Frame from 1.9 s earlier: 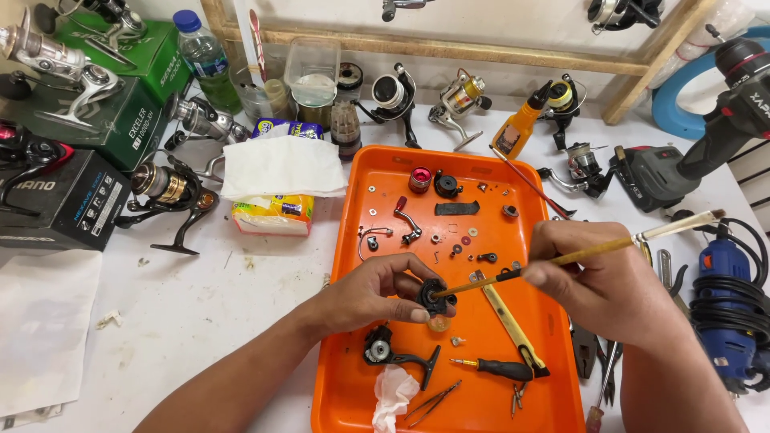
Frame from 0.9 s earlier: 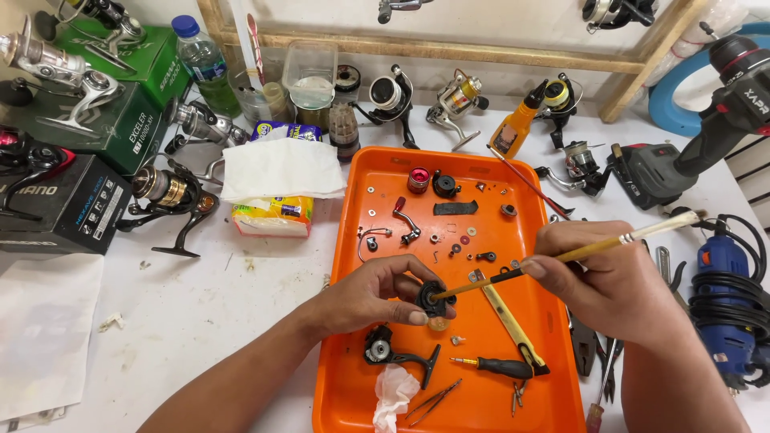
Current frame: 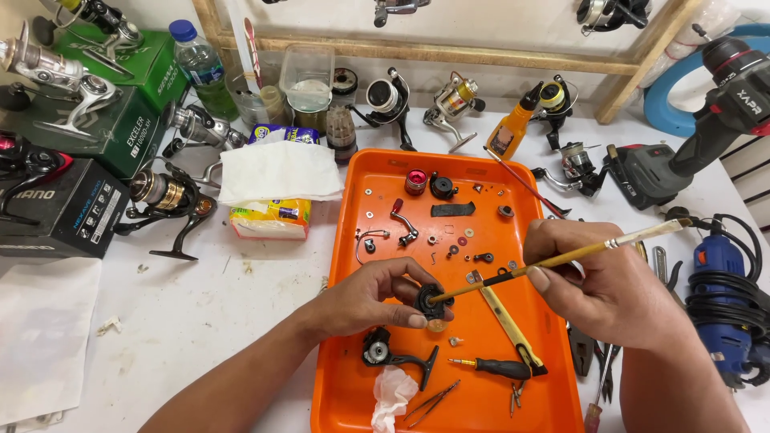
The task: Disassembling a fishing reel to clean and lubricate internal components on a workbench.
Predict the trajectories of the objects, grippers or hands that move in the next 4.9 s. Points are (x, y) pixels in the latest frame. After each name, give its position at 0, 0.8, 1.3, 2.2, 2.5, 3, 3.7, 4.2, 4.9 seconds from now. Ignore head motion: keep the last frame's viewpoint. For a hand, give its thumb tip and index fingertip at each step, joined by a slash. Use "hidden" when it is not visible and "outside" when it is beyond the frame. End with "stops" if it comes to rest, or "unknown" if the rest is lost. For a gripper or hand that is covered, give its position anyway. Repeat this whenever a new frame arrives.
right hand: (530, 269)/(539, 279) (507, 275)/(520, 283) (509, 266)/(554, 285) (510, 269)/(545, 283) (502, 272)/(551, 290) (519, 278)/(521, 285) (506, 277)/(527, 286) (508, 266)/(555, 288) (507, 276)/(518, 287)

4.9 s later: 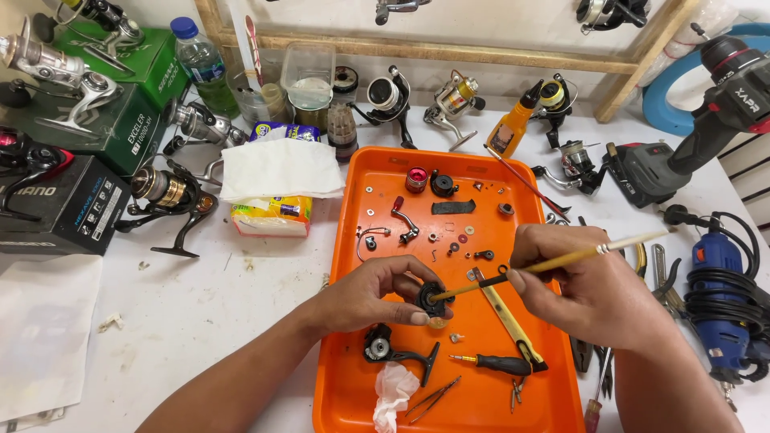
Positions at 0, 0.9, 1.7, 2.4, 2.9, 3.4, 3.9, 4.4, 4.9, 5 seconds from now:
long wooden-handled paintbrush: (553, 263) (548, 258) (514, 218) (451, 175) (455, 176) (471, 176) stops
small black reel side cover: (433, 298) (432, 299) (429, 284) (415, 258) stops
orange oil bottle with black nozzle: (513, 123) (513, 123) (513, 123) (514, 119) (541, 102) (495, 261) (474, 250) (473, 249) (474, 249) (486, 245)
left hand: (425, 319)/(437, 292) (425, 319)/(436, 291) (422, 303)/(432, 274) (416, 283)/(416, 238) (412, 283)/(414, 244) stops
right hand: (508, 271)/(519, 281) (505, 262)/(532, 284) (518, 276)/(502, 246) (509, 137)/(528, 125) (530, 118)/(552, 112) (516, 276)/(498, 241) (509, 258)/(489, 233) (520, 248)/(492, 233) (515, 251)/(492, 231) (518, 259)/(495, 222)

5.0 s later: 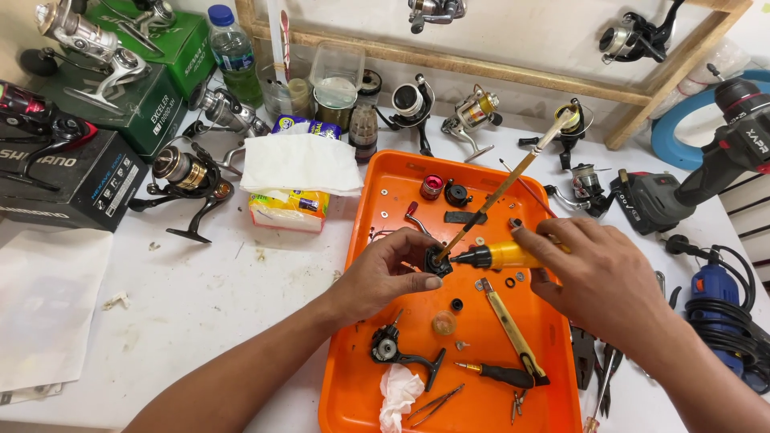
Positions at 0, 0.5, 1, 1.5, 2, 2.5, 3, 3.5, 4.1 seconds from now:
long wooden-handled paintbrush: (505, 186) (487, 178) (485, 179) (489, 183) (535, 222) (566, 248) (588, 252) (597, 262) (593, 266)
small black reel side cover: (438, 261) (440, 263) (439, 266) (442, 267) (451, 290) (453, 298) (450, 299) (453, 304) (451, 306)
orange oil bottle with black nozzle: (508, 255) (590, 140) (537, 138) (542, 145) stops
left hand: (439, 284)/(439, 250) (436, 284)/(440, 250) (435, 287)/(440, 253) (440, 289)/(442, 252) (448, 310)/(458, 275) (445, 318)/(462, 284) (445, 312)/(458, 291) (445, 314)/(461, 297) (443, 317)/(459, 301)
right hand: (535, 271)/(518, 233) (569, 163)/(589, 133) (520, 153)/(541, 137) (553, 144)/(595, 112) (486, 246)/(500, 269) (504, 266)/(507, 278) (526, 270)/(548, 278) (531, 267)/(572, 281) (527, 275)/(586, 277)

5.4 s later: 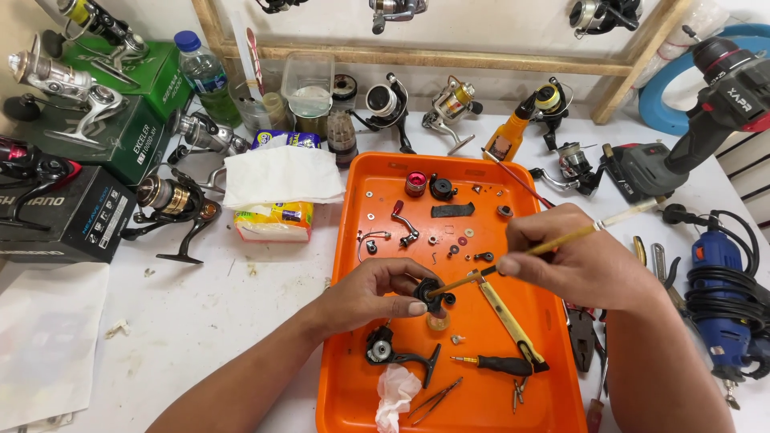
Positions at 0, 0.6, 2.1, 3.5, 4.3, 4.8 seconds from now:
long wooden-handled paintbrush: (547, 247) (548, 246) (546, 250) (532, 248) (567, 215) (577, 214)
small black reel side cover: (430, 295) (430, 295) (430, 297) (429, 295) (427, 289) (422, 281)
left hand: (423, 309)/(438, 286) (424, 310)/(439, 285) (424, 311)/(441, 287) (424, 315)/(441, 277) (422, 307)/(436, 281) (415, 299)/(425, 267)
right hand: (497, 265)/(539, 269) (494, 278)/(521, 276) (485, 274)/(512, 278) (477, 274)/(487, 282) (535, 238)/(522, 229) (564, 196)/(560, 181)

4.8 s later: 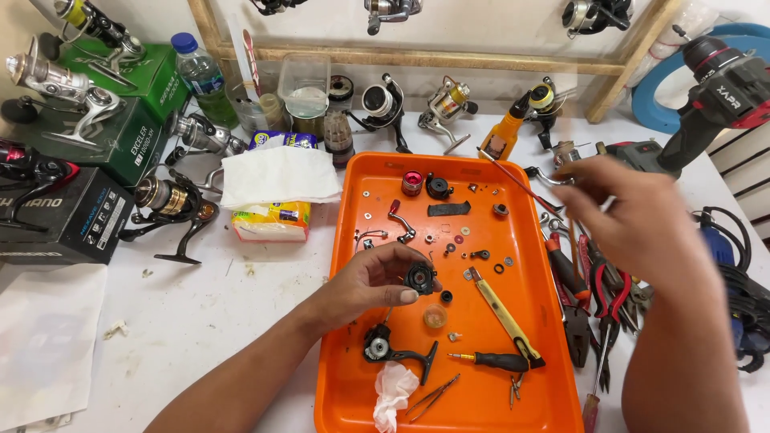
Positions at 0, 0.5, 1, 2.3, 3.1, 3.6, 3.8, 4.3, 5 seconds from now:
long wooden-handled paintbrush: (571, 210) (492, 193) stops
small black reel side cover: (420, 278) (419, 279) (422, 282) (434, 304) (441, 307) (454, 266) (441, 277) (418, 280) (418, 282)
left hand: (413, 296)/(423, 265) (414, 296)/(427, 260) (417, 297)/(431, 266) (424, 326)/(441, 276) (427, 299)/(435, 270) (404, 250)/(410, 273) (400, 248)/(399, 249) (398, 245)/(396, 257) (387, 237)/(383, 254)
right hand: (558, 194)/(554, 179) (496, 200)/(494, 186) (483, 214)/(506, 229) (439, 324)/(435, 275) (441, 320)/(437, 286) (454, 282)/(457, 246) (449, 295)/(444, 262) (427, 299)/(424, 265) (409, 355)/(416, 347)

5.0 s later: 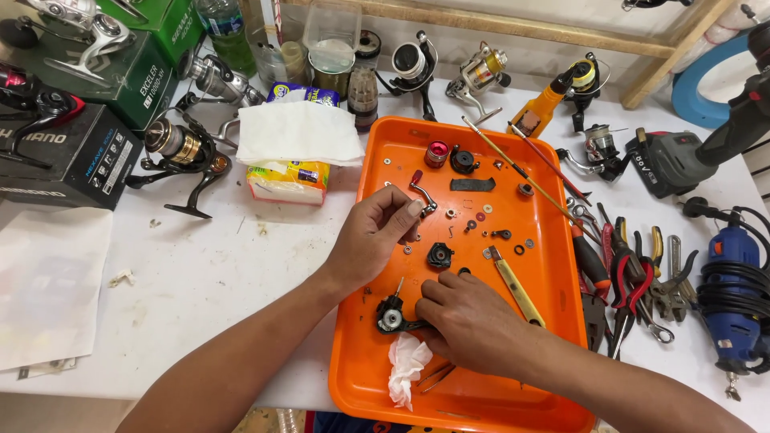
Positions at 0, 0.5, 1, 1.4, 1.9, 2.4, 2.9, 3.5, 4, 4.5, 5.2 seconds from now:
small black reel side cover: (439, 256) (439, 256) (439, 256) (439, 256) (441, 255) (468, 235) (473, 235) (454, 253) stops
black reel body with exposed gear: (397, 319) (437, 262) (432, 231) (415, 201) (415, 203) (445, 227) (447, 235) (448, 243) stops
left hand: (418, 206)/(410, 224) (426, 213)/(434, 217) (424, 203)/(440, 213) (400, 184)/(410, 185) (395, 187)/(407, 185) (427, 221)/(431, 215) (431, 231)/(435, 194) (436, 248)/(443, 197) (440, 263)/(436, 183) (447, 258)/(429, 178) (449, 265)/(430, 176)
right hand: (424, 330)/(431, 322) (456, 273)/(468, 269) (466, 229)/(469, 203) (453, 271)/(439, 233) (448, 273)/(435, 243) (463, 256)/(477, 229) (469, 252)/(488, 240) (453, 273)/(470, 259) (452, 266)/(477, 249) (446, 268)/(468, 254) (464, 256)/(482, 237)

